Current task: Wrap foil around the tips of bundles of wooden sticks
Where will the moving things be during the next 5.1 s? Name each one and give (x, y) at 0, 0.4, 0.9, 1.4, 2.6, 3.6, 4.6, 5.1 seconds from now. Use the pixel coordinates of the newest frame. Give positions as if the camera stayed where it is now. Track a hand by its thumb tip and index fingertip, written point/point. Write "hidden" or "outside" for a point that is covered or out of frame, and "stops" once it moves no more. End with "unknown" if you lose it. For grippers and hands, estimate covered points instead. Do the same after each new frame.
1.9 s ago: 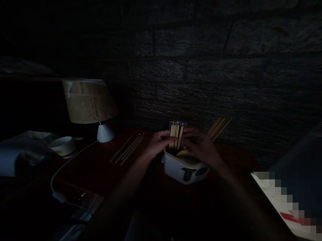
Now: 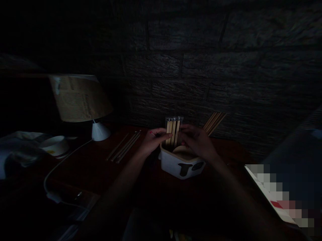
left hand: (173, 135)/(171, 133) (172, 134)/(171, 134) (172, 134)/(170, 133) (172, 134)/(171, 132) (167, 129)/(167, 125) (163, 124)/(167, 125) (172, 130)/(173, 132) (171, 135)/(173, 133)
right hand: (179, 133)/(178, 128) (177, 135)/(177, 132) (178, 133)/(177, 133) (177, 134)/(175, 132) (177, 133)/(175, 133) (176, 133)/(175, 130) (174, 129)/(171, 130) (172, 130)/(170, 131)

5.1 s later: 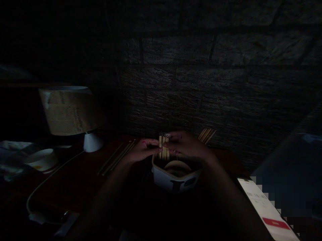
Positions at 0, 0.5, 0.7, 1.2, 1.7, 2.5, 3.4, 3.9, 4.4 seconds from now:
left hand: (164, 150)/(166, 147) (166, 141)/(167, 138) (167, 143)/(170, 141) (166, 143)/(166, 145) (164, 145)/(164, 145) (165, 147)/(163, 148) (161, 149)/(161, 155) (162, 146)/(163, 150) (164, 142)/(164, 147)
right hand: (164, 145)/(162, 146) (168, 144)/(166, 142) (168, 143)/(166, 139) (167, 145)/(165, 143) (167, 145)/(164, 144) (165, 151)/(163, 144) (160, 154)/(160, 144) (158, 147)/(156, 144) (166, 144)/(164, 144)

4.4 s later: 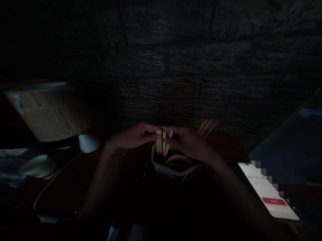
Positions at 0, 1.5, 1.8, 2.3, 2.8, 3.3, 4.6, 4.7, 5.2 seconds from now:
left hand: (162, 138)/(162, 143) (165, 137)/(166, 135) (165, 138)/(165, 135) (161, 140)/(163, 133) (160, 138)/(161, 135) (160, 136)/(162, 131) (159, 138)/(159, 136) (160, 136)/(159, 132) (161, 140)/(161, 136)
right hand: (165, 139)/(162, 139) (166, 147)/(163, 141) (172, 143)/(166, 137) (171, 144)/(169, 147) (163, 142)/(161, 140) (163, 139)/(160, 138) (166, 138)/(165, 141) stops

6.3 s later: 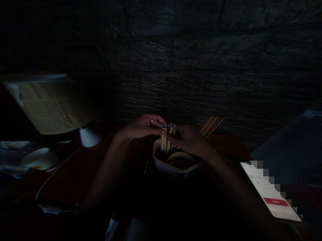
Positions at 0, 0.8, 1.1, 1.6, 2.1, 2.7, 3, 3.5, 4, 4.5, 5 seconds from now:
right hand: (167, 135)/(167, 139) (170, 134)/(172, 134) (172, 132)/(171, 131) (171, 133)/(169, 132) (174, 128)/(173, 125) (171, 133)/(170, 132) (171, 133)/(170, 132) (169, 135)/(167, 132) (168, 135)/(168, 138) (171, 138)/(169, 135) (178, 133)/(175, 127)

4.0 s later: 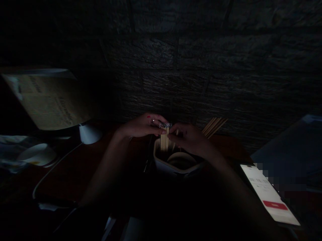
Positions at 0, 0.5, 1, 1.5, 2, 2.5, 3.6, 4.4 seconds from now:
left hand: (166, 135)/(169, 126) (168, 136)/(171, 127) (169, 135)/(172, 128) (171, 137)/(174, 130) (169, 136)/(171, 130) (170, 136)/(170, 131) (166, 126)/(163, 113) (163, 135)/(167, 127)
right hand: (169, 135)/(169, 137) (172, 137)/(170, 135) (180, 133)/(177, 126) (187, 128)/(183, 126) (175, 134)/(172, 136) (172, 134)/(171, 139) (170, 136)/(166, 134) (165, 137)/(161, 129)

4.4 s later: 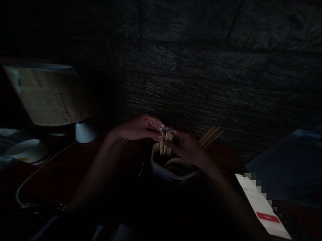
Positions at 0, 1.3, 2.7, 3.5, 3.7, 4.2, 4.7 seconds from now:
left hand: (163, 139)/(167, 132) (164, 136)/(161, 135) (163, 139)/(167, 140) (163, 140)/(163, 144) (163, 141)/(163, 145) (163, 142)/(168, 140) (165, 140)/(168, 142)
right hand: (164, 141)/(160, 133) (167, 139)/(167, 140) (166, 142)/(163, 139) (167, 141)/(165, 137) (166, 141)/(165, 136) (167, 142)/(167, 135) (166, 142)/(169, 138)

